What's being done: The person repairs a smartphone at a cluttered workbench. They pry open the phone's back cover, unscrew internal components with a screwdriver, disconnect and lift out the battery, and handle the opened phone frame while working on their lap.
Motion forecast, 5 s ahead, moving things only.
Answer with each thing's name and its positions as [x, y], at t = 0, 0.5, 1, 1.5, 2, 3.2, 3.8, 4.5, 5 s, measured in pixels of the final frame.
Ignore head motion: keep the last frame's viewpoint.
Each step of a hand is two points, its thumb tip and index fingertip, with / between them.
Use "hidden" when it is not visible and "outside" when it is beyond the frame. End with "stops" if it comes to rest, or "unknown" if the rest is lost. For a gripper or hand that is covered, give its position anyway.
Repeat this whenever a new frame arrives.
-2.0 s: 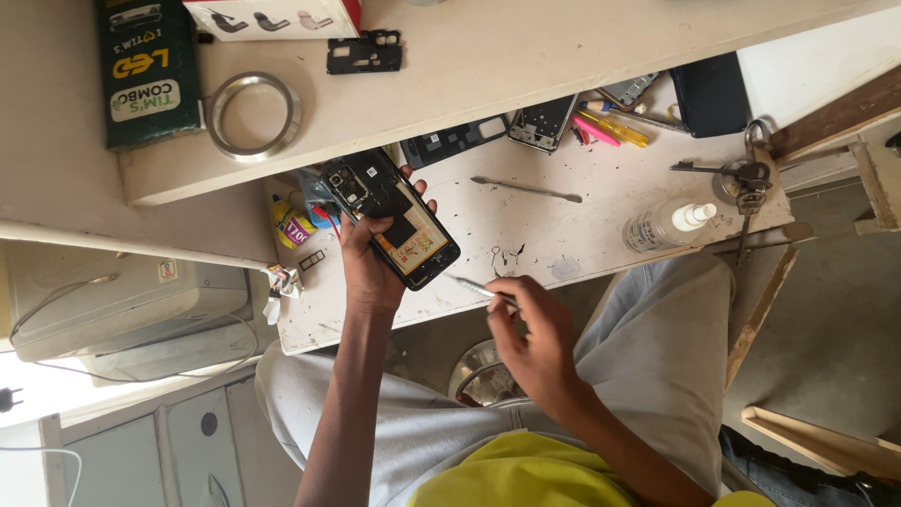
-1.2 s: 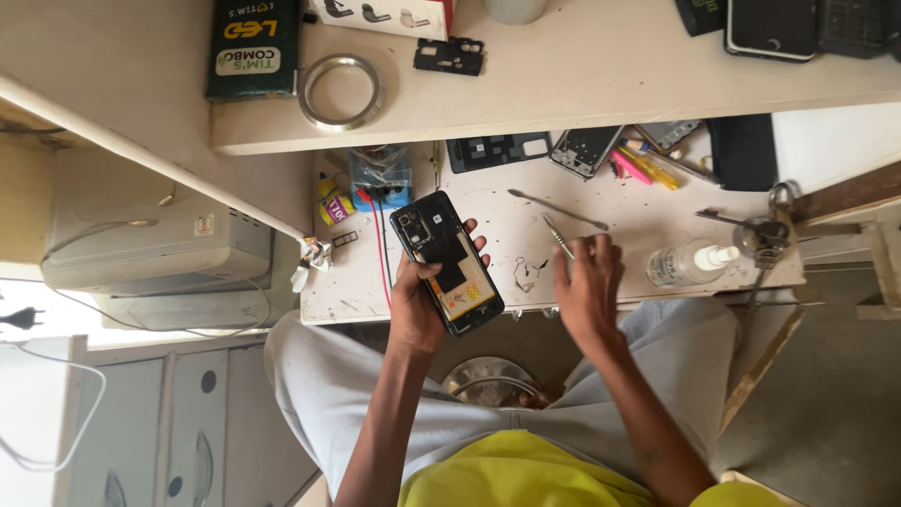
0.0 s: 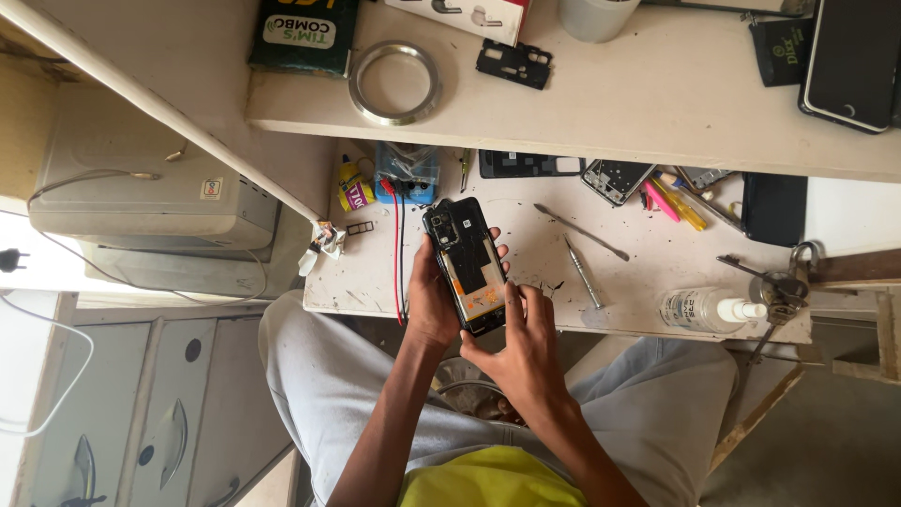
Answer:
opened black smartphone: [469, 266] [468, 266] [482, 259] [515, 235] [533, 228] [542, 249] [543, 248] [540, 251] [535, 254]
left hand: [422, 235]/[476, 221] [425, 236]/[464, 236] [466, 238]/[474, 231] [475, 239]/[474, 215] [464, 231]/[486, 212] [518, 229]/[506, 226] [536, 233]/[529, 234] [537, 241]/[503, 189] [490, 227]/[494, 225]
right hand: [467, 336]/[511, 281] [492, 306]/[500, 294] [505, 296]/[516, 293] [534, 281]/[537, 257] [550, 278]/[555, 249] [563, 288]/[576, 284] [562, 291]/[575, 287] [562, 296]/[572, 290] [569, 281]/[576, 273]

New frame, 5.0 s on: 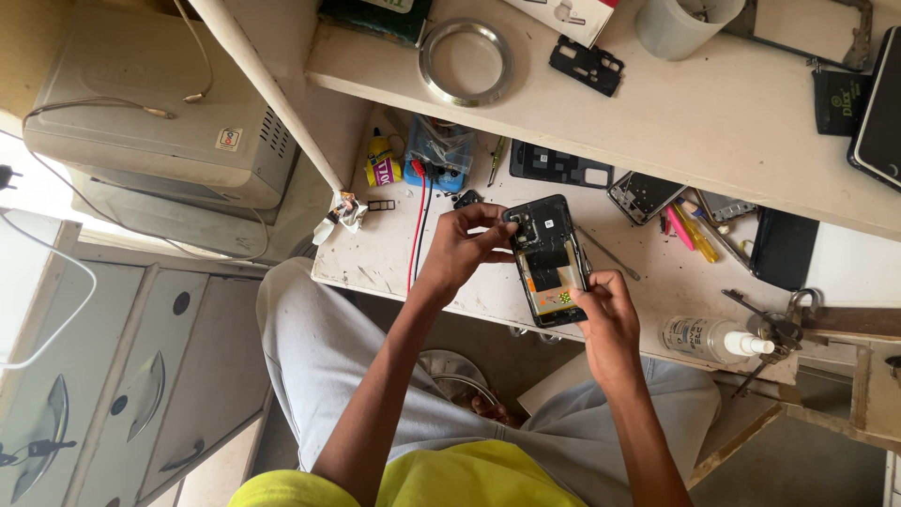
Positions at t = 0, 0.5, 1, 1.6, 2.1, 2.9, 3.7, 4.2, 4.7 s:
opened black smartphone: [549, 261] [544, 278] [547, 277] [544, 287] [531, 284] [551, 319] [552, 317] [554, 322] [560, 315]
left hand: [511, 226]/[513, 225] [515, 233]/[507, 238] [519, 230]/[511, 235] [522, 236]/[520, 214] [520, 233]/[515, 222] [494, 273]/[521, 261] [512, 279]/[527, 267] [519, 300]/[533, 260] [519, 336]/[527, 283]
right hand: [578, 292]/[585, 286] [557, 292]/[558, 274] [560, 288]/[560, 274] [553, 297]/[525, 304] [563, 296]/[529, 283] [593, 312]/[538, 318] [594, 314]/[551, 314] [596, 320]/[547, 315] [604, 323]/[555, 315]

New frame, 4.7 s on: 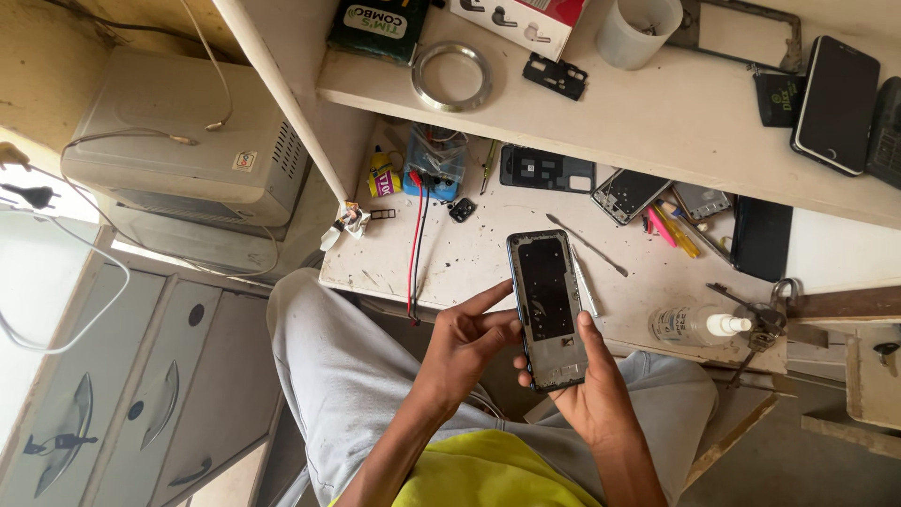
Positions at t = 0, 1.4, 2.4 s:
opened black smartphone: [548, 310] [563, 303] [572, 272]
left hand: [509, 328]/[515, 280] [523, 352]/[531, 286] [522, 337]/[539, 322]
right hand: [589, 316]/[544, 312] [595, 315]/[572, 302] [597, 298]/[578, 291]

